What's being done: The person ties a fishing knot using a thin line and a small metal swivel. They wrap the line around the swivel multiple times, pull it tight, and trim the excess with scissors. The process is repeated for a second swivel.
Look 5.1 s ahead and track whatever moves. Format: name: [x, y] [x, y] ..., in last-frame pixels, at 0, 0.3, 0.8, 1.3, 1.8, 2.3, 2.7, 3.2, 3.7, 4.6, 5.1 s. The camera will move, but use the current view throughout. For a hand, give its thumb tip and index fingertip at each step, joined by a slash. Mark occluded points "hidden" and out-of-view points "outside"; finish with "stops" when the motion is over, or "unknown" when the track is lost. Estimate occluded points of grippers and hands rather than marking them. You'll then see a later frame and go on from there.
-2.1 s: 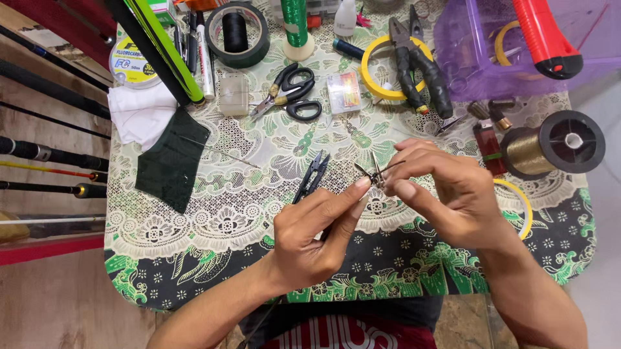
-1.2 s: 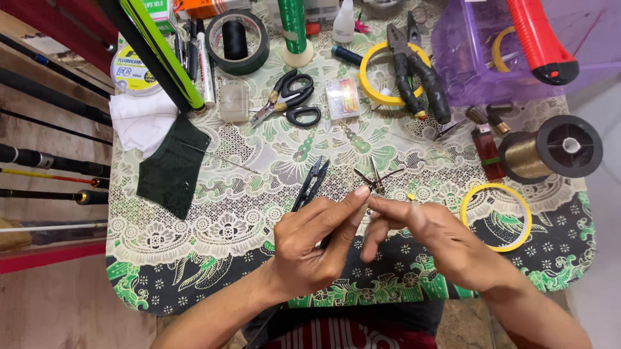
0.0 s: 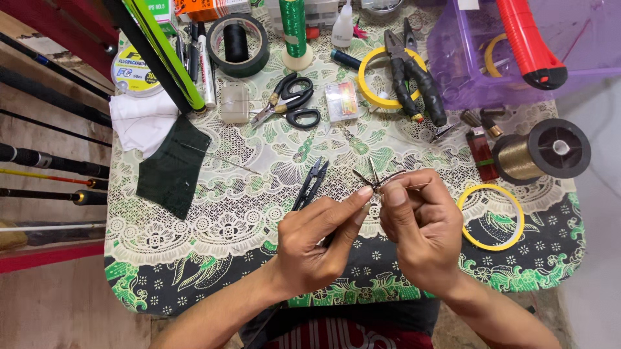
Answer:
thin black fishing rod tip with cord end: [376, 188] [376, 188] [376, 188] [374, 189] [377, 194] [375, 200] [375, 199] [374, 199] [377, 198] [363, 209] [365, 202]
left hand: [362, 210]/[365, 190] [363, 212]/[367, 192] [364, 213]/[365, 191] [364, 216]/[367, 190] [361, 217]/[373, 190] [370, 222]/[367, 215] [368, 217]/[371, 213] [372, 221]/[365, 214] [365, 216]/[377, 211] [384, 224]/[377, 204] [384, 211]/[383, 203]
right hand: [392, 192]/[390, 195] [399, 191]/[398, 193] [406, 198]/[405, 174] [411, 199]/[417, 166] [414, 201]/[418, 168] [412, 201]/[417, 170] [411, 200]/[415, 171] [414, 201]/[417, 170] [412, 202]/[415, 171] [405, 201]/[388, 162] [404, 193]/[379, 158]

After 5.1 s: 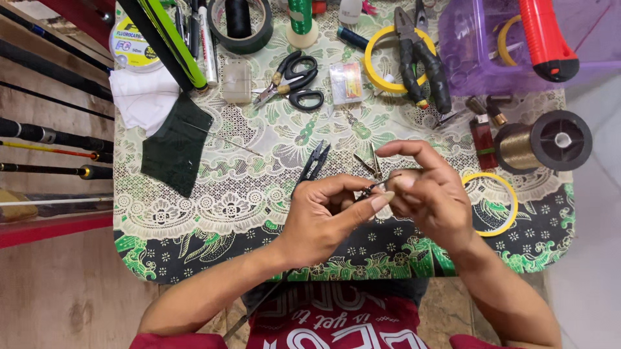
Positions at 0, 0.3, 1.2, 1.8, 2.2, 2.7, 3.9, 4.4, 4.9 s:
thin black fishing rod tip with cord end: [365, 192] [356, 186] [354, 186] [362, 194] [361, 196] [374, 193] [370, 178] [370, 179] [367, 174]
metal nail clipper: [372, 164] [372, 164] [404, 203] [437, 244] [416, 211] [421, 207] [415, 194] [415, 195] [411, 189]
left hand: [382, 202]/[382, 194] [371, 196]/[371, 187] [372, 197]/[371, 188] [380, 205]/[383, 196] [377, 205]/[376, 197] [387, 200]/[387, 185] [382, 182]/[385, 171] [382, 181]/[386, 172] [378, 176]/[381, 169]
right hand: [403, 184]/[381, 148] [390, 158]/[383, 143] [401, 243]/[415, 243] [447, 264]/[482, 205] [410, 242]/[459, 221] [413, 237]/[468, 212] [410, 217]/[460, 201] [408, 221]/[459, 203] [408, 215]/[453, 196]

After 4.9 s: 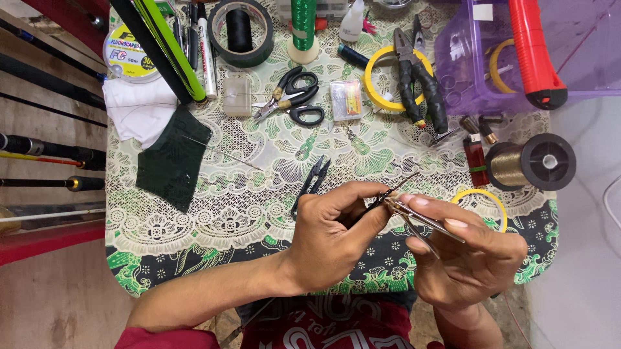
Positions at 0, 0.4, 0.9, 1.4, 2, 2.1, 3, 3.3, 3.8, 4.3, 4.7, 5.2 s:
thin black fishing rod tip with cord end: [376, 202] [373, 194] [363, 186] [341, 161] [344, 160] [344, 160] [349, 165] [354, 169] [367, 165] [369, 167] [374, 167] [373, 170]
metal nail clipper: [421, 219] [466, 180] [411, 188] [378, 193] stops
left hand: [387, 204]/[390, 197] [391, 198]/[388, 196] [383, 194]/[382, 184] [365, 173]/[363, 160] [364, 171]/[365, 163] [366, 172]/[364, 163] [371, 177]/[370, 166] [375, 186]/[353, 172] [373, 180]/[359, 179] [382, 184]/[360, 177] [379, 183]/[366, 185] [386, 188]/[365, 181]
right hand: [416, 243]/[461, 228] [463, 203]/[515, 183] [379, 189]/[389, 196] [424, 154]/[355, 132] [450, 144]/[433, 150] [446, 145]/[434, 154] [393, 176]/[389, 177] [414, 175]/[412, 176] [421, 171]/[422, 174] [425, 171]/[425, 174] [422, 173]/[421, 174] [421, 175]/[421, 176]

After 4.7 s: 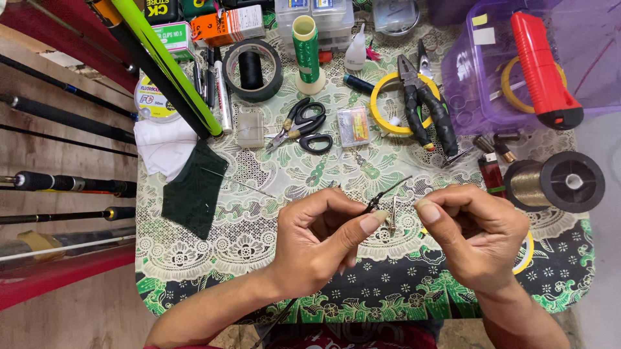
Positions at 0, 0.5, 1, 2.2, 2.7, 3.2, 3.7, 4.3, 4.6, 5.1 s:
thin black fishing rod tip with cord end: [371, 206] [371, 207] [377, 208] [383, 211] [384, 213] [385, 213] [386, 210] [391, 211] [391, 214] [387, 218]
left hand: [376, 221]/[364, 223] [384, 225]/[364, 219] [378, 225]/[371, 224] [385, 226]/[383, 221] [388, 230]/[381, 202] [388, 229]/[381, 204] [383, 222]/[382, 206] [386, 232]/[382, 208] [384, 233]/[390, 210] [394, 240]/[384, 217]
right hand: [424, 206]/[424, 206] [423, 208]/[424, 208] [423, 209]/[423, 209] [418, 213]/[416, 212] [418, 214]/[419, 214] [417, 215]/[417, 215] [418, 224]/[418, 225] [413, 226]/[412, 229] [419, 221]/[417, 221] [418, 224]/[418, 227]

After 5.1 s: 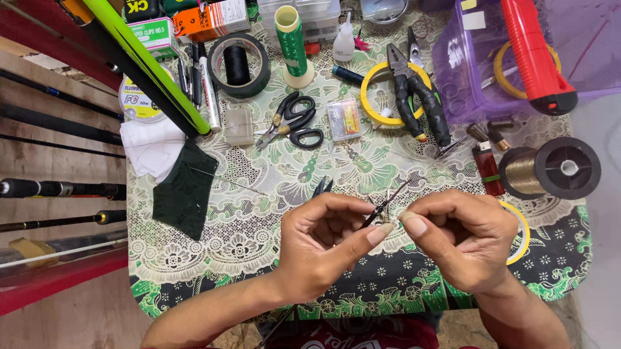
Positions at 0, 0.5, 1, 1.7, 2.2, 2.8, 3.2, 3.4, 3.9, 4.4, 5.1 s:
left hand: [382, 236]/[373, 213] [375, 232]/[369, 210] [375, 231]/[374, 208] [379, 232]/[371, 207] [373, 224]/[370, 208] [376, 232]/[374, 212] [376, 233]/[382, 209] [376, 233]/[382, 209] [381, 237]/[378, 203] [380, 234]/[376, 212] [378, 231]/[378, 212]

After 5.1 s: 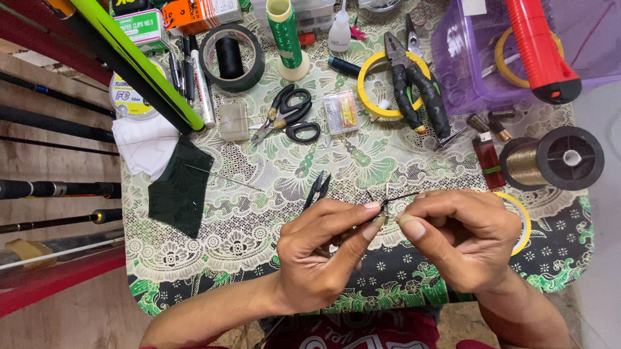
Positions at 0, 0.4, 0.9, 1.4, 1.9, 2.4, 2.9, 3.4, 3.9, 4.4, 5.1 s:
right hand: [405, 219]/[407, 220] [405, 216]/[407, 217] [402, 217]/[403, 218] [401, 218]/[403, 221] [398, 219]/[399, 220] [401, 224]/[403, 227] [396, 223]/[400, 226] [400, 223]/[402, 224] [404, 220]/[406, 222] [397, 231]/[398, 231] [405, 222]/[406, 223]

